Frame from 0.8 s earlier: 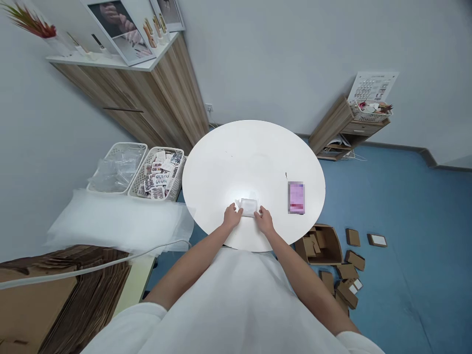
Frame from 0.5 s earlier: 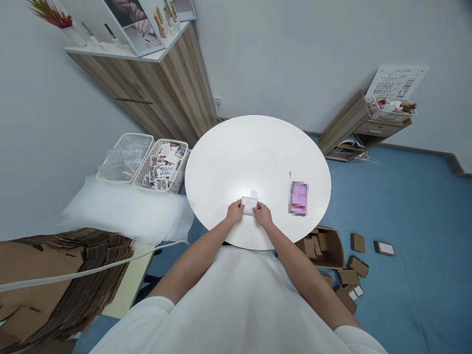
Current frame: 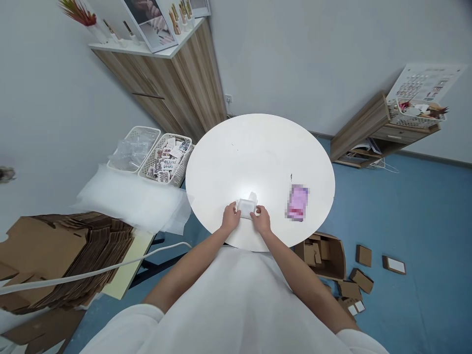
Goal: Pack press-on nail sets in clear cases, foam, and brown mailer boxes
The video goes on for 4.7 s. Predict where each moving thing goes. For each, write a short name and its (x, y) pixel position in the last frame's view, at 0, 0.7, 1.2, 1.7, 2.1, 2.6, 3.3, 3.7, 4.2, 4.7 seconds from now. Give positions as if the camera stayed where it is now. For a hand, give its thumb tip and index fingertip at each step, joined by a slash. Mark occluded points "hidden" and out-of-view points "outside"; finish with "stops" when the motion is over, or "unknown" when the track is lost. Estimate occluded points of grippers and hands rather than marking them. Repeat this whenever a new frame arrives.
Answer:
foam-wrapped clear nail case: (247, 207) (245, 208) (233, 196) (205, 173) (198, 168) stops
left hand: (239, 212)/(237, 204) (239, 213)/(236, 210) (227, 201)/(225, 199) (201, 181)/(199, 176) (194, 176)/(193, 170) (193, 178)/(191, 171) (188, 203)/(187, 196) (157, 242)/(157, 237) (44, 291)/(31, 288) (10, 307)/outside
right hand: (252, 214)/(256, 207) (252, 212)/(254, 206) (240, 203)/(241, 195) (210, 184)/(210, 178) (201, 179)/(204, 170) (201, 181)/(211, 171) (203, 214)/(204, 207) (173, 236)/(172, 236) (101, 246)/(97, 238) (78, 238)/(68, 233)

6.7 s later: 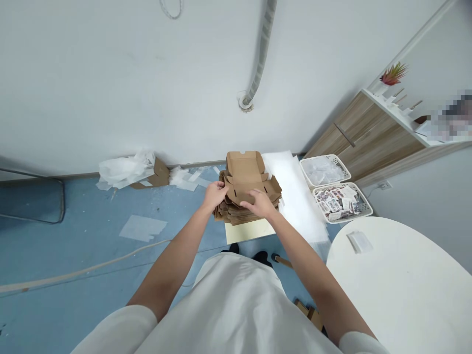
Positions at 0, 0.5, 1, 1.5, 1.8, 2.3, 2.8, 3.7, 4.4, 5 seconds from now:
brown cardboard mailer box: (247, 181) (248, 179) (248, 180) (248, 179) (248, 179) (249, 177) (248, 178) (245, 177) (382, 270) (405, 343)
left hand: (227, 188)/(226, 187) (229, 189)/(229, 187) (237, 198)/(227, 182) (239, 207)/(223, 179) (237, 209)/(220, 181) (235, 191)/(227, 182) (228, 187)/(228, 179) (228, 178)/(223, 168) (349, 247)/(350, 241) (375, 307)/(375, 296)
right hand: (242, 203)/(244, 194) (235, 205)/(235, 204) (239, 204)/(240, 206) (246, 200)/(243, 201) (247, 198)/(243, 200) (246, 201)/(242, 197) (269, 195)/(275, 185) (269, 191)/(267, 186) (430, 335)/(422, 317) outside

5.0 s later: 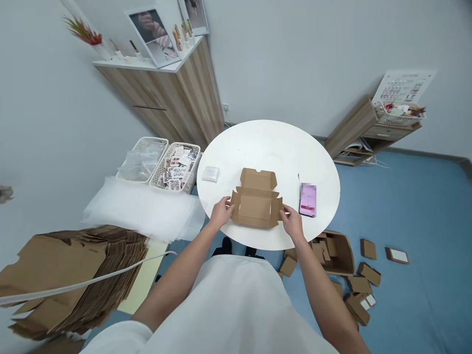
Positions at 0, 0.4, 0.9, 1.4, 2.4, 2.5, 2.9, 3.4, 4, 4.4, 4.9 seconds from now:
left hand: (233, 206)/(232, 198) (233, 205)/(235, 201) (233, 209)/(225, 202) (241, 215)/(238, 221) (244, 213)/(242, 213) (244, 212)/(242, 213) (243, 212)/(241, 214) (244, 216)/(242, 214) unknown
right hand: (282, 211)/(281, 206) (280, 212)/(279, 207) (283, 212)/(286, 203) (273, 201)/(272, 190) (259, 212)/(268, 194) (259, 215)/(267, 195) (259, 223)/(266, 197) stops

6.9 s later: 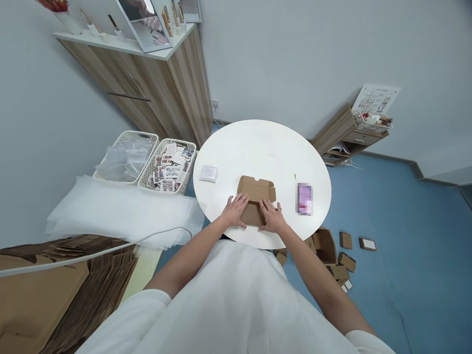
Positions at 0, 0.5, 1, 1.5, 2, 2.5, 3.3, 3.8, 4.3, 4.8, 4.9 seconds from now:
brown cardboard mailer box: (254, 203) (255, 204) (254, 204) (253, 203) (254, 203) (259, 199) (260, 199) (259, 199) (261, 196) (265, 192) (265, 191)
left hand: (247, 228)/(251, 201) (246, 225)/(250, 201) (247, 225)/(249, 201) (248, 226)/(249, 201) (249, 226)/(250, 201) (256, 224)/(256, 198) (257, 220)/(250, 196) (244, 213)/(244, 211) (245, 209)/(244, 206) (250, 204)/(246, 200) (250, 202)/(246, 198)
right hand: (259, 230)/(259, 201) (278, 218)/(291, 210) (278, 217)/(275, 216) (266, 218)/(268, 215) (268, 215)/(272, 213) (272, 211)/(274, 211) (273, 211)/(275, 213) (273, 211)/(275, 214) (274, 208)/(276, 210) (280, 209)/(277, 205) (281, 208)/(277, 204)

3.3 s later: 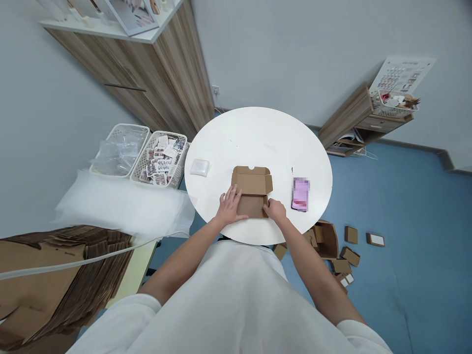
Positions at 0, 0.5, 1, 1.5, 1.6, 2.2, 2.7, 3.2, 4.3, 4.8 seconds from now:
foam-wrapped clear nail case: (200, 167) (200, 167) (200, 167) (200, 167) (200, 167) (200, 167) (200, 167) (204, 169) (249, 192) (254, 196)
brown cardboard mailer box: (251, 195) (251, 195) (253, 192) (256, 188) (256, 186) stops
left hand: (245, 217)/(240, 192) (233, 209)/(234, 206) (235, 205)/(235, 201) (239, 200)/(237, 195) (239, 198)/(237, 194) (228, 199)/(225, 195) (194, 173)/(186, 171) (197, 169)/(199, 166) (241, 192)/(240, 186) (247, 199)/(249, 195)
right hand: (265, 207)/(268, 209) (265, 207)/(267, 210) (265, 204)/(269, 207) (270, 206)/(269, 201) (271, 205)/(270, 201) (275, 213)/(279, 204) (214, 189)/(218, 183) (207, 171)/(212, 166) (254, 195)/(258, 192) (261, 200)/(260, 197)

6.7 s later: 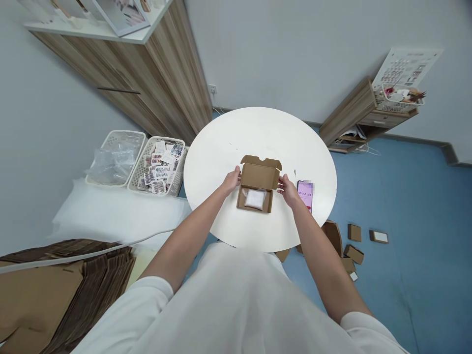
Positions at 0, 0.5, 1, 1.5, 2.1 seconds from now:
brown cardboard mailer box: (257, 188) (257, 194) (255, 203) (254, 206) (254, 207)
left hand: (238, 166)/(243, 173) (222, 173)/(241, 178) (230, 182)/(244, 189) (242, 205)/(243, 194) (240, 211)/(239, 205)
right hand: (285, 176)/(274, 177) (281, 197)/(278, 184) (280, 205)/(273, 195) (274, 207)/(272, 202) (269, 214)/(270, 210)

